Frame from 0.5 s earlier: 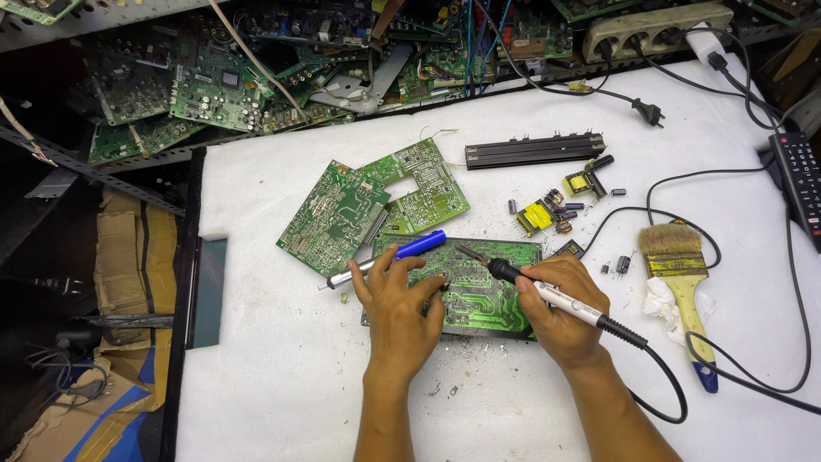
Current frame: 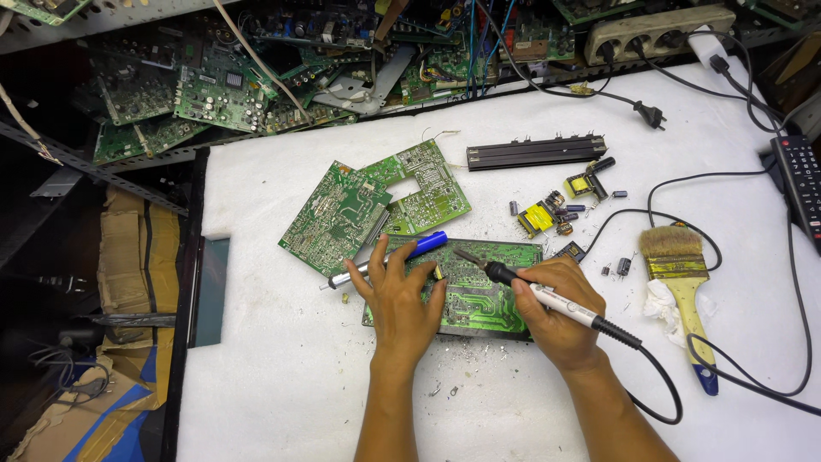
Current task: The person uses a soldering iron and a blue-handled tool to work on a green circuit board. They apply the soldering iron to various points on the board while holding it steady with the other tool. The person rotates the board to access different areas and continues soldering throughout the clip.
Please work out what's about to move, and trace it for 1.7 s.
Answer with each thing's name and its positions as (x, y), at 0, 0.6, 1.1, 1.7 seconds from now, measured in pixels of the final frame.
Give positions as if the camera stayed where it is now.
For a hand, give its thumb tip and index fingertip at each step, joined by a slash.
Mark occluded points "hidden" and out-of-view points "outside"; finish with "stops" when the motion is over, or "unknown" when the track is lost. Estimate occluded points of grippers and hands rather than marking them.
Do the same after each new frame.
soldering iron with white and black handle: (546, 295) (526, 310) (522, 311) (531, 315)
right hand: (514, 277)/(519, 274) (490, 288)/(495, 290) (487, 290)/(493, 292) (494, 290)/(499, 295)

